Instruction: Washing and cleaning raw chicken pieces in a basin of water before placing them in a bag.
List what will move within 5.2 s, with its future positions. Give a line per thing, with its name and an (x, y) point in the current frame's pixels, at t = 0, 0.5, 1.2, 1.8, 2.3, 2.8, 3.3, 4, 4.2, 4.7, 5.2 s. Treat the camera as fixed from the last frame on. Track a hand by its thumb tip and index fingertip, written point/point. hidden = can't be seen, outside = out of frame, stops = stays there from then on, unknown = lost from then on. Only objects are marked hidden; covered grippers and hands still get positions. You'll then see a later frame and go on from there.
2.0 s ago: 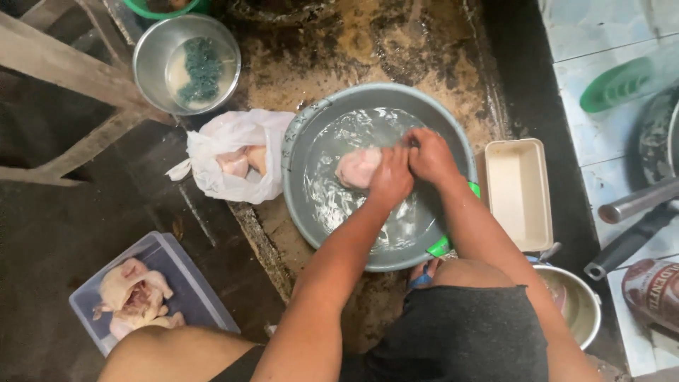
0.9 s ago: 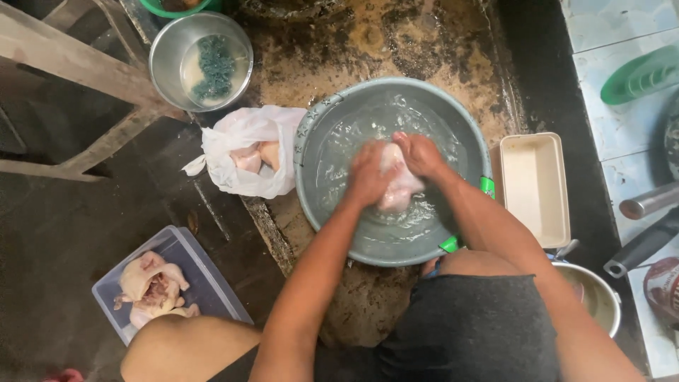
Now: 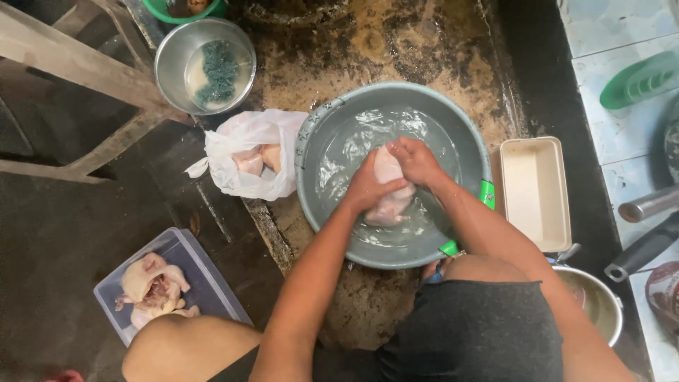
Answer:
whole raw chicken: (390, 187) (393, 183) (388, 179) (383, 165) (379, 158) (378, 149) (397, 152) (396, 166) (384, 156) (383, 153) (387, 174)
left hand: (409, 183)/(386, 151) (395, 187)/(380, 147) (385, 186)/(383, 152) (375, 177)/(373, 138) (354, 140)/(358, 133) (344, 134)/(354, 143) (384, 156)/(377, 156) (396, 182)/(374, 155) (390, 198)/(370, 166) (396, 168)/(391, 161) (378, 182)/(381, 168)
right hand: (392, 144)/(389, 155) (387, 164)/(387, 153) (399, 143)/(400, 162) (394, 152)/(387, 153) (413, 131)/(424, 125) (359, 176)/(367, 146) (399, 127)/(396, 132) (396, 136)/(393, 142) (394, 135)/(394, 140) (400, 132)/(395, 140) (393, 134)/(390, 143)

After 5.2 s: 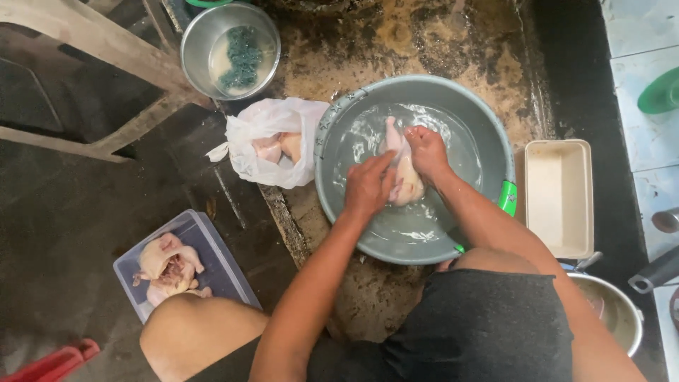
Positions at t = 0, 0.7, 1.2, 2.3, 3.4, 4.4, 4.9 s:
whole raw chicken: (403, 168) (404, 169) (402, 169) (409, 146) (405, 148) (427, 146) (414, 159)
left hand: (394, 175)/(397, 161) (402, 165)/(404, 152) (391, 186)/(386, 184) (405, 177)/(401, 178) (381, 168)/(373, 174) (429, 195)/(431, 167) (432, 193)/(431, 172)
right hand: (411, 128)/(407, 137) (409, 130)/(405, 140) (411, 131)/(406, 139) (432, 117)/(430, 129) (400, 166)/(407, 165) (441, 187)/(447, 169) (426, 182)/(444, 177)

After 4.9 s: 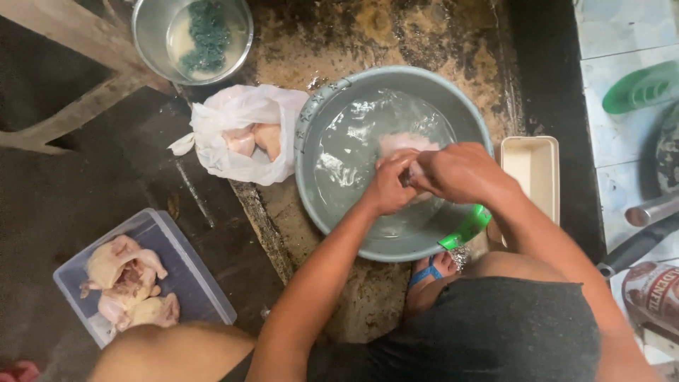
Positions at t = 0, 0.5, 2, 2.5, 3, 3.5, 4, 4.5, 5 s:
whole raw chicken: (406, 154) (383, 157) (384, 138) (407, 121) (387, 135) (391, 132) (382, 137) stops
left hand: (423, 189)/(423, 168) (405, 183)/(393, 183) (402, 184)/(386, 172) (395, 164)/(390, 159) (368, 160)/(369, 163) (363, 163)/(366, 174) (401, 169)/(398, 166) (378, 151)/(371, 150) (398, 160)/(384, 161)
right hand: (421, 178)/(438, 174) (413, 176)/(431, 164) (402, 149)/(415, 146) (409, 152)/(411, 145) (401, 167)/(412, 144) (419, 135)/(399, 146) (412, 126)/(402, 147) (408, 135)/(391, 158) (400, 153)/(389, 132)

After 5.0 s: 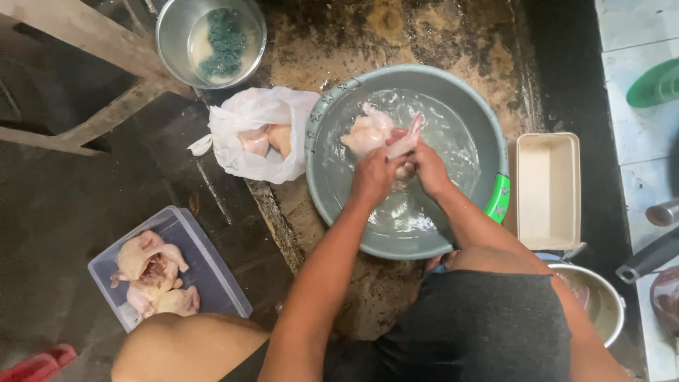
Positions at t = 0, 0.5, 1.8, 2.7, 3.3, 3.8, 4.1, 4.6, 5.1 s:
whole raw chicken: (380, 140) (381, 150) (372, 179) (393, 180) (396, 169) (402, 161) (400, 162) (401, 166) (403, 161)
left hand: (400, 164)/(387, 165) (373, 182)/(373, 183) (351, 120)/(360, 136) (379, 175)/(380, 173) (389, 177)/(386, 170) (372, 187)/(367, 188) (378, 168)/(369, 178) (374, 167)/(375, 167) (413, 187)/(413, 149)
right hand: (401, 158)/(391, 137) (393, 151)/(394, 146) (376, 180)/(385, 178) (413, 149)/(409, 167) (408, 148)/(406, 166) (431, 139)/(424, 153) (418, 142)/(416, 155) (394, 167)/(405, 158) (419, 143)/(414, 155)

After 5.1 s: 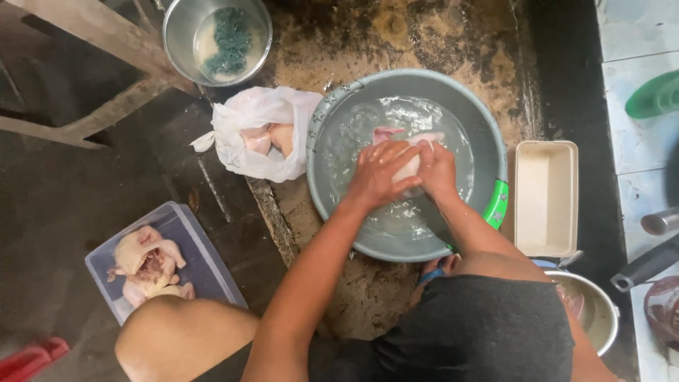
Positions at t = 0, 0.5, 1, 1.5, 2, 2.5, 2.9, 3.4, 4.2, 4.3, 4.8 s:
whole raw chicken: (406, 159) (403, 161) (404, 164) (405, 151) (412, 132) (398, 151) (399, 156) (394, 159) (395, 199) (399, 201) (403, 203)
left hand: (416, 186)/(417, 148) (364, 173)/(369, 166) (399, 197)/(398, 146) (365, 166)/(364, 166) (407, 151)/(405, 143) (355, 157)/(348, 160) (383, 156)/(373, 144) (367, 160)/(368, 148) (400, 157)/(402, 151) (400, 156)/(400, 151) (367, 137)/(365, 143)
right hand: (423, 142)/(418, 154) (428, 141)/(428, 151) (422, 142)/(426, 154) (432, 140)/(428, 153) (414, 149)/(405, 158) (407, 157)/(406, 167) (409, 160)/(414, 171) (399, 165)/(405, 140) (388, 167)/(394, 180) (386, 170)/(395, 182) (375, 169)/(394, 185)

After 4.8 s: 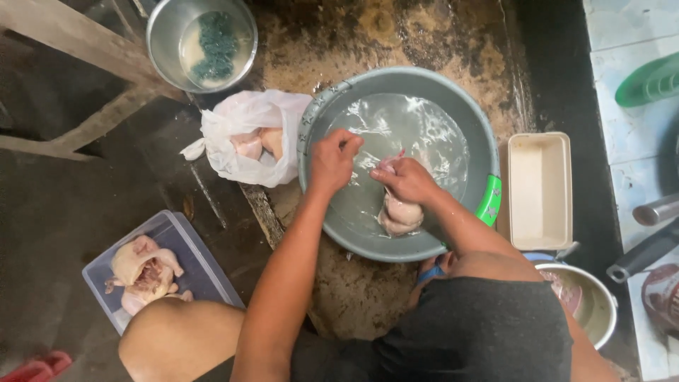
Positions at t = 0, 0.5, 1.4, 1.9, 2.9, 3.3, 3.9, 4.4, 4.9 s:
whole raw chicken: (401, 205) (387, 196) (393, 187) (397, 187) (402, 160) (406, 165) (398, 163) (384, 155) (400, 147)
left hand: (362, 140)/(360, 146) (363, 146)/(366, 147) (363, 137)/(371, 148) (375, 154)/(377, 158) (389, 164)/(392, 137) (399, 148)/(396, 135) (353, 147)/(350, 158) (346, 128)/(356, 137) (365, 122)/(353, 142)
right hand: (371, 172)/(392, 187) (365, 157)/(382, 165) (369, 149)/(383, 161) (389, 143)/(389, 145) (395, 119)/(404, 138) (390, 118)/(400, 147) (389, 131)/(395, 125) (397, 109)/(396, 126) (443, 85)/(417, 105)

